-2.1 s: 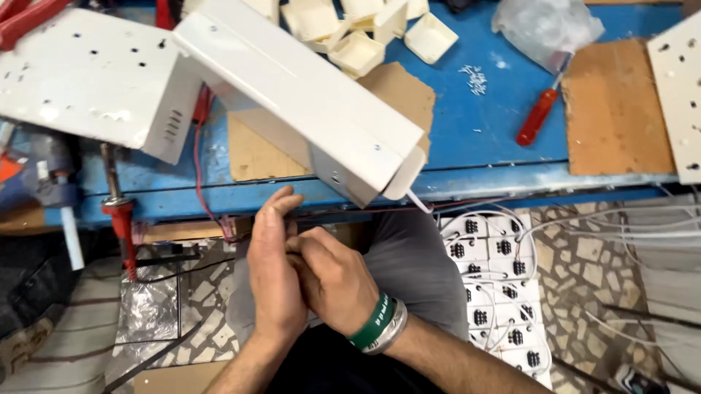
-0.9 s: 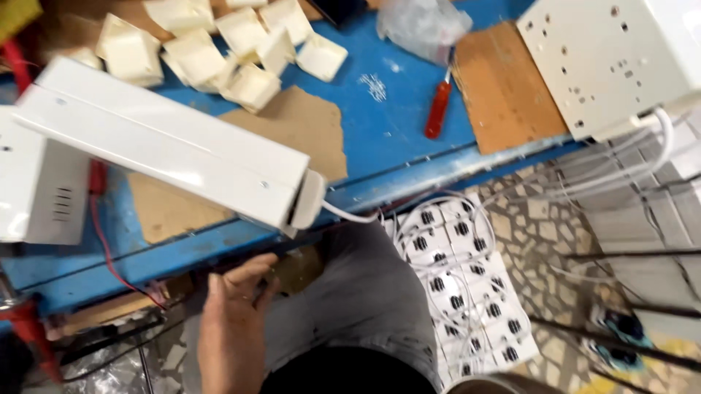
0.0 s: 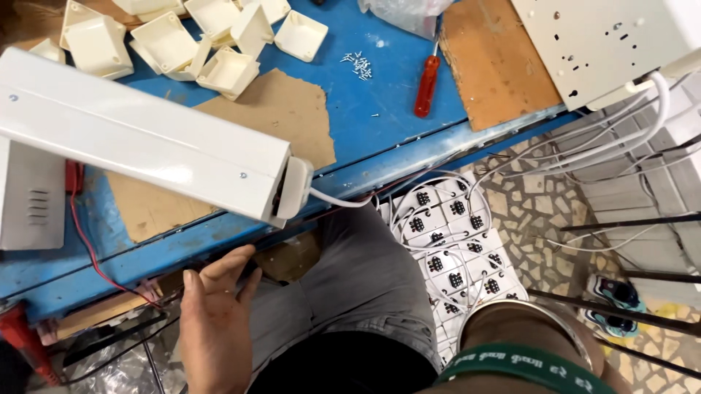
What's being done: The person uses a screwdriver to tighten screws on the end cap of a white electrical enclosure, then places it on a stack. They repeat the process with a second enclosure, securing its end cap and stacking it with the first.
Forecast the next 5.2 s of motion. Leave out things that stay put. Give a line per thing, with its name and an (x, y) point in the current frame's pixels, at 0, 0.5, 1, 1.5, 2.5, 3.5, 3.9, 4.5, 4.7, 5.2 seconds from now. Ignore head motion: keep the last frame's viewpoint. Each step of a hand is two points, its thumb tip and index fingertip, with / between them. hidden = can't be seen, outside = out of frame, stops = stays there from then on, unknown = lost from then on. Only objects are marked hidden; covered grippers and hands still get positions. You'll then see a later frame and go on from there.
red-handled screwdriver: (432, 66) (432, 66) (432, 66) (432, 66) (427, 98) (368, 116) (356, 247) (345, 320) (362, 311) (368, 308)
small silver screw: (375, 115) (375, 115) (375, 115) (375, 115) (375, 115) (339, 209) (323, 251) (266, 252) (247, 252) (250, 251)
left hand: (183, 274)/(239, 255) (188, 275)/(244, 257) (216, 276)/(258, 266) outside/(182, 384) (259, 305)/(258, 288) (299, 293)/(291, 276) (294, 276)/(302, 252) (225, 273)/(242, 264) (209, 270)/(231, 260) (215, 266)/(234, 258)
right hand: (377, 329)/(369, 331) outside (295, 322)/(326, 307) (422, 297)/(417, 285) (431, 104)/(424, 102) (358, 124)/(364, 120) (315, 260)/(318, 252) (364, 329)/(342, 310) (370, 324)/(359, 298) (375, 320)/(368, 295)

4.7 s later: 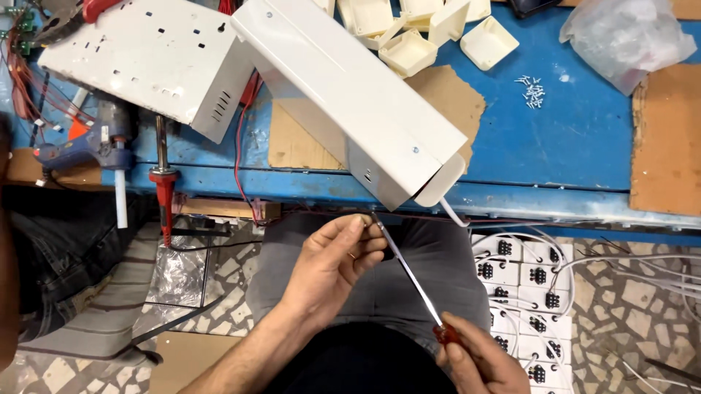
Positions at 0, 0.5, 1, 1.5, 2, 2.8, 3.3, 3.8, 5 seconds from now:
long white metal enclosure with end cap and cable: (349, 96) (349, 96) (349, 96) (349, 96) (349, 96) (349, 96) (349, 96) (349, 96) (368, 90)
red-handled screwdriver: (442, 329) (450, 330) (452, 330) (468, 329) (525, 311) (528, 281) (532, 270) (530, 270) (511, 297)
small silver screw: (365, 220) (366, 220) (367, 220) (389, 228) hidden hidden hidden hidden hidden
left hand: (352, 220)/(370, 221) (356, 220)/(371, 221) (356, 219)/(372, 220) (376, 224)/(391, 222) (420, 187)/(437, 185) (417, 186)/(431, 189) (411, 183)/(422, 184) (418, 185)/(419, 182) outside
right hand: (452, 347)/(449, 316) (458, 346)/(459, 319) (462, 348)/(464, 320) (470, 345)/(477, 317) (532, 329)/(537, 302) (530, 302)/(540, 271) (534, 292)/(539, 257) (534, 288)/(535, 261) (515, 315)/(526, 293)

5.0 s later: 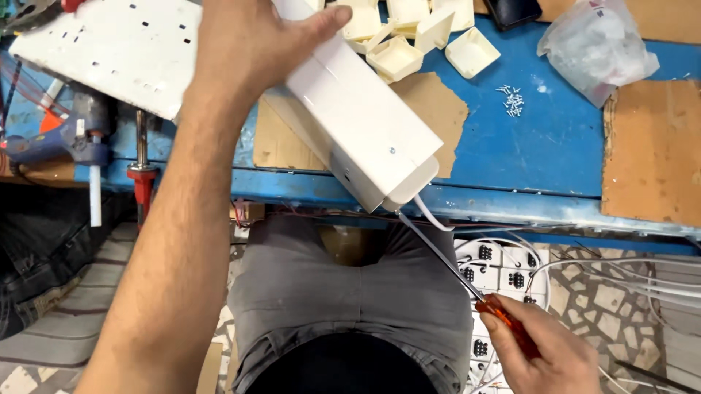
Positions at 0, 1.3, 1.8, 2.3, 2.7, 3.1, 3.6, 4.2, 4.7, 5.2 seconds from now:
long white metal enclosure with end cap and cable: (345, 98) (339, 107) (334, 88) (329, 71) (335, 70) (316, 74) (320, 83) (312, 79) stops
red-handled screwdriver: (485, 302) (463, 315) (452, 305) (435, 272) (428, 283) (418, 287) (435, 302) (425, 304) stops
left hand: (339, 12)/outside (319, 12)/outside unknown
right hand: (489, 319)/(499, 297) (477, 315)/(471, 336) (467, 317)/(451, 322) (439, 291)/(434, 275) (437, 289)/(431, 299) (440, 290)/(432, 293) (453, 301)/(447, 311) (440, 302)/(428, 326) (433, 315)/(432, 320) (438, 311)/(437, 306)

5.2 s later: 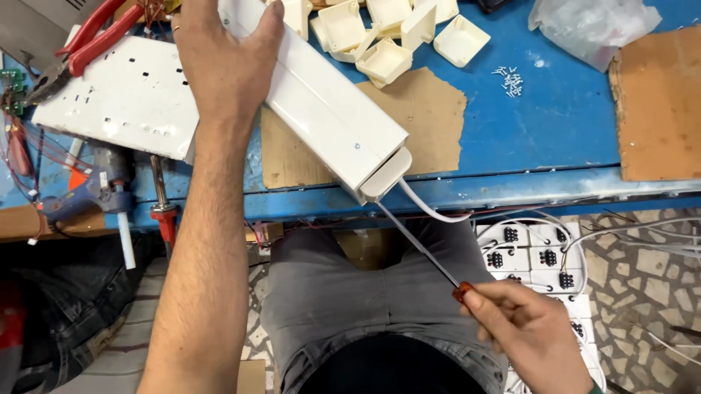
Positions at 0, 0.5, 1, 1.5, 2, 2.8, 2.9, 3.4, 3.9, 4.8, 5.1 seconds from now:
red-handled screwdriver: (462, 291) (458, 292) (459, 288) (487, 281) (515, 260) (508, 263) (512, 261) (513, 256) (513, 253) (511, 250) (506, 257)
left hand: (274, 13)/outside (272, 14)/outside (272, 10)/outside (269, 11)/outside (271, 9)/outside (273, 12)/outside (274, 14)/outside (280, 15)/outside (289, 16)/outside (273, 23)/outside (270, 19)/outside
right hand: (475, 299)/(473, 295) (475, 290)/(466, 309) (470, 298)/(462, 304) (487, 302)/(491, 287) (515, 279)/(524, 260) (522, 278)/(525, 261) (530, 275)/(525, 276) (512, 269)/(532, 244) (524, 263)/(513, 261) (522, 257)/(526, 238) (528, 250)/(522, 276)

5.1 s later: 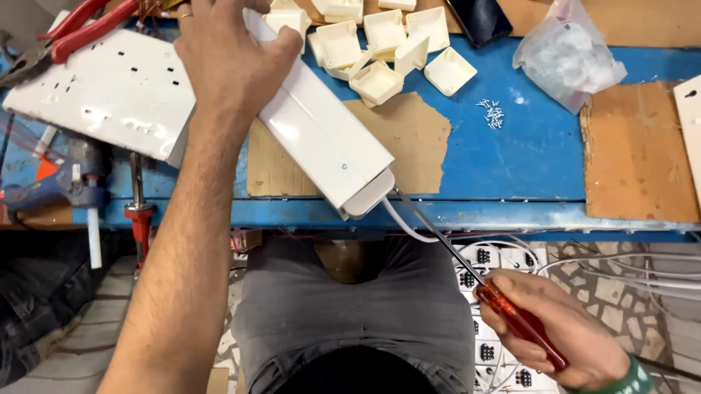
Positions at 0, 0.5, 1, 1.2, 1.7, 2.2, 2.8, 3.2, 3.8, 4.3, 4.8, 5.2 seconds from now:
red-handled screwdriver: (485, 288) (491, 288) (493, 279) (479, 284) (486, 288) (480, 288) (477, 287) (482, 286) (480, 290) (477, 282) (433, 316) (428, 309)
right hand: (507, 282)/(499, 308) (498, 305)/(503, 283) (506, 290)/(506, 272) (502, 287)/(493, 303) (505, 284)/(495, 293) (494, 295)/(495, 279) (495, 296)/(487, 278) (482, 300)/(495, 281) (476, 308)/(496, 282) (477, 297)/(473, 282) (434, 330)/(441, 304) (434, 318)/(440, 296)

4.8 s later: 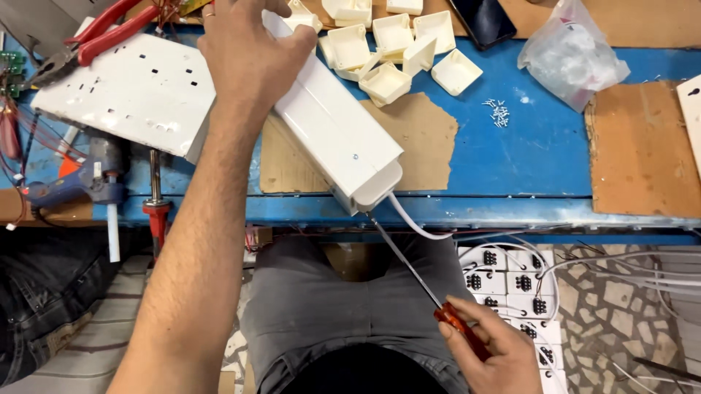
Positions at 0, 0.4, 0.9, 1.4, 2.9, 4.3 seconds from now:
long white metal enclosure with end cap and cable: (324, 111) (328, 110) (325, 113) (329, 115) (323, 120) (315, 161)
red-handled screwdriver: (444, 312) (440, 302) (440, 303) (448, 303) (493, 163) (535, 156)
left hand: (297, 38)/(281, 12) (299, 39)/(283, 14) (297, 37)/(276, 8) (302, 37)/outside (301, 39)/(281, 16) unknown
right hand: (445, 326)/(451, 301) (446, 313)/(451, 292) (446, 313)/(444, 308) (465, 299)/(459, 306) (491, 170)/(500, 157) (332, 202)/(363, 150)

